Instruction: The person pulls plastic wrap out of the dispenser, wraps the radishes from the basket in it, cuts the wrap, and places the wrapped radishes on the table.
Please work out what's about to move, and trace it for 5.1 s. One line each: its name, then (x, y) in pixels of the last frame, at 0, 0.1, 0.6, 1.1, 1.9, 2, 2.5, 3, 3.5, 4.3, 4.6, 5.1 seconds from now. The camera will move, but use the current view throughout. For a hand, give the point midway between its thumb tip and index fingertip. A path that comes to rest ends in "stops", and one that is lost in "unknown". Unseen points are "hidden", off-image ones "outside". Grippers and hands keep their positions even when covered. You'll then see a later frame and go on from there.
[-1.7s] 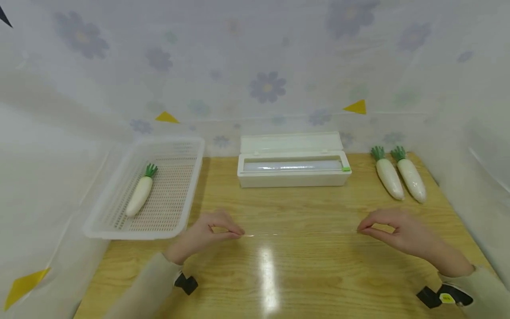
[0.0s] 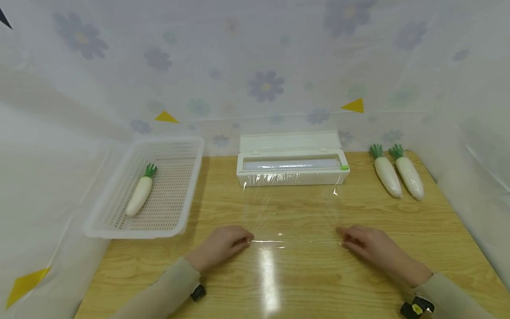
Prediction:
white radish with green leaves: (141, 192) (141, 192) (141, 192) (141, 192) (141, 192) (141, 192) (147, 187) (155, 186) (158, 185) (168, 161) (174, 149) (244, 175)
left hand: (254, 241) (254, 242) (254, 243) (247, 218) (162, 154) (156, 158) (148, 179) (158, 185) (157, 187) (166, 167) (173, 154) (240, 181)

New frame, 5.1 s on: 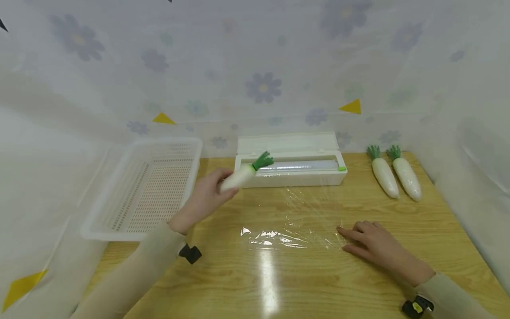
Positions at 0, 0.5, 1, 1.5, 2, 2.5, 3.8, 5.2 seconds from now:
white radish with green leaves: (241, 176) (292, 221) (298, 230) (299, 232) (298, 223) (297, 219) (292, 214) (292, 214)
clear plastic wrap sheet: (292, 215) (292, 215) (292, 215) (292, 215) (292, 215) (292, 215) (289, 211) (293, 201)
left hand: (238, 182) (288, 223) (296, 231) (297, 232) (294, 221) (290, 218) (263, 242) (256, 208)
right hand: (343, 238) (343, 239) (343, 238) (343, 238) (343, 238) (344, 237) (343, 240) (343, 206)

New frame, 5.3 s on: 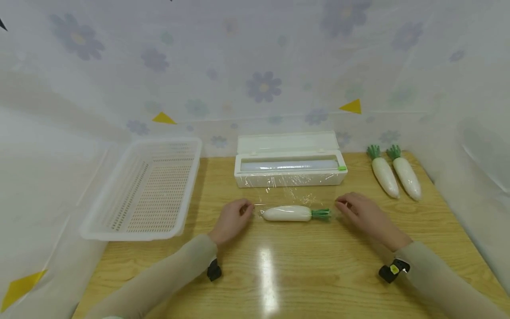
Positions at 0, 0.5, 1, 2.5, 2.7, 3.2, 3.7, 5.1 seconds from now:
white radish with green leaves: (292, 214) (292, 214) (292, 214) (292, 210) (291, 210) (292, 209) (291, 204) (291, 196)
clear plastic wrap sheet: (294, 200) (293, 200) (293, 199) (291, 195) (291, 194) (291, 194) (291, 192) (291, 188)
left hand: (256, 208) (256, 209) (253, 211) (288, 210) (287, 210) (284, 208) (283, 204) (281, 196)
right hand: (340, 204) (337, 212) (337, 207) (301, 212) (301, 212) (304, 208) (303, 202) (305, 197)

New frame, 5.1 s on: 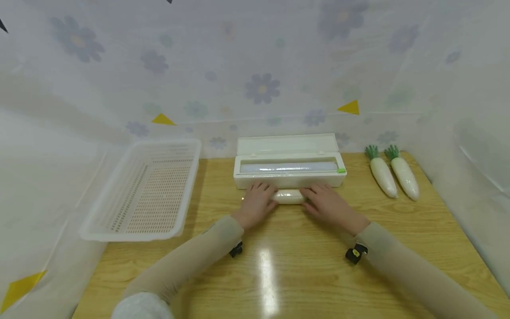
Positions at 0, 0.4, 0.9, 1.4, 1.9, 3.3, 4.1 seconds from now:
white radish with green leaves: (290, 197) (291, 197) (293, 197) (274, 196) stops
clear plastic wrap sheet: (290, 189) (290, 189) (296, 189) (272, 190) stops
green sliding cutter: (342, 170) (342, 170) (342, 170) (342, 170) (342, 170) (337, 171) (310, 171)
left hand: (280, 196) (282, 196) (295, 192) (326, 184) (341, 172) (339, 171) (315, 171)
right hand: (304, 197) (319, 189) (341, 172) stops

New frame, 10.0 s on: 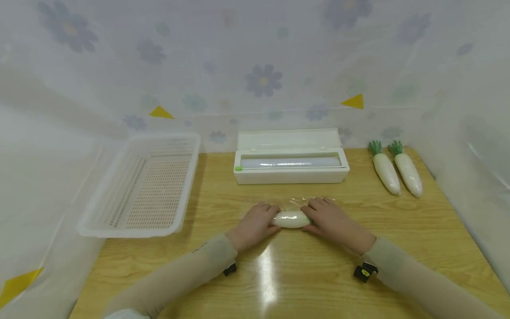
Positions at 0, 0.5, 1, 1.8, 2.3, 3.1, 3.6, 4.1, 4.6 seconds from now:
white radish with green leaves: (292, 219) (291, 219) (290, 215) (288, 205) (289, 205) (291, 216) (290, 212) (289, 208) (289, 203)
left hand: (283, 220) (281, 220) (278, 216) (276, 205) (274, 204) (274, 219) (277, 215) (274, 209) (275, 206)
right hand: (304, 220) (306, 220) (306, 215) (303, 204) (303, 204) (307, 216) (307, 212) (305, 211) (306, 205)

